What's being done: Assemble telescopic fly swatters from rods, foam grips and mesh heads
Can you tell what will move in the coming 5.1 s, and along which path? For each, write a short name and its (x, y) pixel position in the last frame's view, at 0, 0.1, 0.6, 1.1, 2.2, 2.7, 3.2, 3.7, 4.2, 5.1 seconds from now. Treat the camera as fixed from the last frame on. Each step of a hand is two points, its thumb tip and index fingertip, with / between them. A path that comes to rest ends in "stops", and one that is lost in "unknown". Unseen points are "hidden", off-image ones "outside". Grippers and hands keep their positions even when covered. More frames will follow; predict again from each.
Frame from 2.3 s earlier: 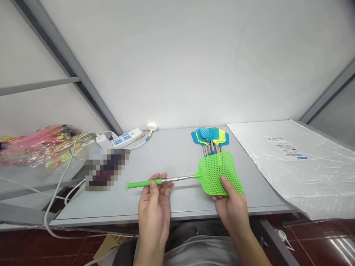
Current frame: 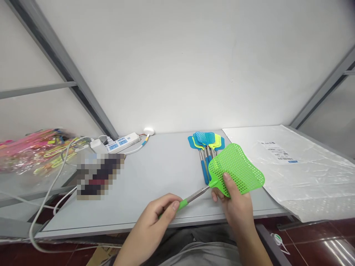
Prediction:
green mesh swatter head: (235, 171) (235, 166) (240, 155) (207, 120) (212, 138) (205, 139) (198, 141) (191, 143) stops
green foam grip: (179, 206) (183, 205) (196, 207) (195, 178) hidden hidden hidden hidden (152, 149) (157, 142)
telescopic steel rod: (198, 194) (198, 193) (209, 192) (202, 142) hidden hidden hidden hidden (168, 146) (169, 142)
bunch of colored fly swatters: (206, 151) (206, 151) (206, 151) (206, 151) (204, 144) (193, 145) (182, 146) (170, 147) (172, 144) (172, 144)
left hand: (176, 202)/(181, 205) (180, 204)/(185, 210) (195, 204)/(200, 220) (200, 153)/(195, 163) (212, 153)/(204, 148) unknown
right hand: (225, 174)/(223, 176) (220, 172)/(220, 176) (223, 167)/(224, 175) (236, 162)/(233, 161) (208, 175)/(202, 165) (165, 204)/(164, 185) (165, 202)/(165, 182) (191, 178)/(198, 159) (205, 172)/(197, 165) (199, 151)/(195, 136)

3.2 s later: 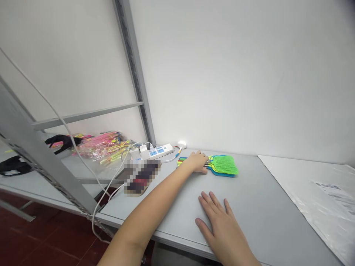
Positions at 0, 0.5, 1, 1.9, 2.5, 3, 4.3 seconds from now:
green mesh swatter head: (234, 163) (226, 163) (225, 161) (224, 161) (230, 160) (242, 165) (241, 180)
green foam grip: hidden hidden (189, 161) (193, 155) (187, 152) hidden hidden
telescopic steel rod: hidden hidden (204, 161) (204, 157) (207, 155) (219, 170) (218, 181)
bunch of colored fly swatters: (216, 164) (204, 163) stops
right hand: (199, 218)/(197, 197) (226, 201)/(231, 182) (241, 199)/(231, 188) (233, 173)/(230, 156) (234, 173)/(233, 155) (246, 169)/(241, 159) (248, 172)/(239, 169)

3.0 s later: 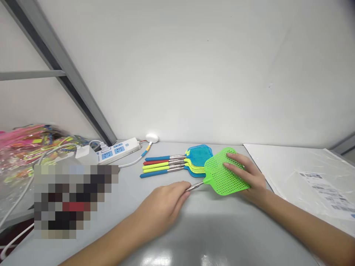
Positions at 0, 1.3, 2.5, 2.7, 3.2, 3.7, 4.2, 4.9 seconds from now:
green mesh swatter head: (226, 172) (226, 196) (225, 189) (228, 194) (217, 214) (218, 222) (198, 212) (118, 198)
green foam grip: hidden hidden (140, 222) (140, 223) (160, 252) (217, 192) (242, 166) (230, 176)
telescopic steel rod: (194, 186) (192, 206) (171, 210) (172, 206) (182, 210) (197, 167) (222, 147) (210, 159)
left hand: (188, 195)/(193, 193) (196, 206)/(195, 223) (184, 211)/(175, 222) (188, 201)/(189, 205) (194, 192)/(187, 222) (189, 153)/(202, 160) outside/(221, 241) (137, 230)/(138, 199)
right hand: (231, 174)/(226, 166) (234, 180)/(223, 176) (229, 185)/(219, 184) (230, 186)/(220, 184) (213, 200)/(206, 192) (220, 202)/(211, 189) (234, 163)/(234, 164) (224, 173)/(225, 172)

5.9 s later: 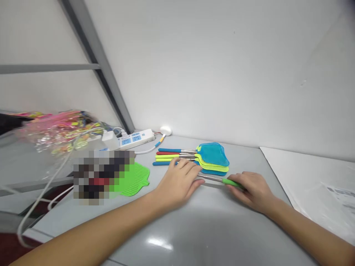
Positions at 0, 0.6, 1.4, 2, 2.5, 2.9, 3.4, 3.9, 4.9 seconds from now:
green foam grip: (234, 184) (228, 182) (214, 198) (208, 213) (220, 225) (285, 188) (187, 194) (195, 185) (189, 182)
telescopic steel rod: (209, 177) (207, 186) hidden hidden (214, 219) (208, 178) (193, 181) (199, 184) (195, 182)
left hand: (202, 178)/(202, 171) (195, 184)/(189, 193) (201, 202)/(201, 205) (207, 215)/(199, 214) (215, 218)/(200, 234) (197, 182)/(188, 197) (188, 181)/(186, 185) (195, 194)/(192, 188) (191, 192)/(187, 185)
right hand: (230, 184)/(229, 182) (228, 192)/(228, 189) (217, 199)/(221, 220) (230, 213)/(227, 221) (237, 212)/(231, 213) (281, 191)/(278, 187) (197, 201)/(195, 195) (200, 191)/(201, 185) (203, 190)/(200, 185)

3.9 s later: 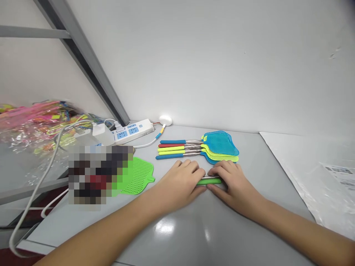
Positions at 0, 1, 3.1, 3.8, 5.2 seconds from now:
green foam grip: (209, 182) (201, 179) (208, 178) stops
telescopic steel rod: (208, 177) (204, 175) (195, 173) stops
blue mesh swatter head: (220, 143) (220, 143) (279, 168) (274, 162) (240, 162)
steel rod with blue grip: (181, 142) (181, 142) (202, 167) (202, 173) (179, 227)
left hand: (205, 188)/(201, 182) (201, 186)/(196, 179) (190, 168)/(186, 173) (203, 178)/(205, 174) (218, 187)/(214, 206)
right hand: (210, 184)/(210, 178) (213, 182)/(210, 177) (278, 186)/(233, 169) (262, 170)/(250, 191) (231, 182)/(232, 195)

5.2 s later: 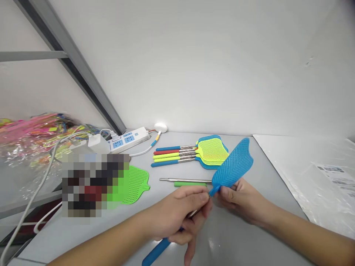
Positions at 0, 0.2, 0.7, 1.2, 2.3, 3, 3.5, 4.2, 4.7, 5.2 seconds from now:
blue mesh swatter head: (233, 166) (239, 176) (233, 164) (242, 154) (197, 203) (134, 187) (136, 193) (131, 195) (129, 189) (129, 187)
steel rod with blue grip: (172, 236) (166, 233) (166, 224) (166, 219) outside outside outside outside outside (136, 180)
left hand: (208, 194)/(205, 213) (205, 197)/(205, 218) (202, 184)/(211, 198) (200, 190)/(197, 210) (179, 229)/(184, 221) (75, 222)/(74, 248) (77, 218)/(79, 242) (70, 219)/(78, 239) (76, 216)/(80, 239) (92, 142)/(116, 151)
right hand: (221, 188)/(224, 200) (219, 191)/(220, 190) (247, 178)/(212, 174) (237, 162)/(233, 163) (199, 238)/(185, 181) (121, 210)/(130, 173) (127, 217)/(131, 176) (122, 219)/(128, 183) (118, 213)/(124, 180) (148, 180)/(155, 198)

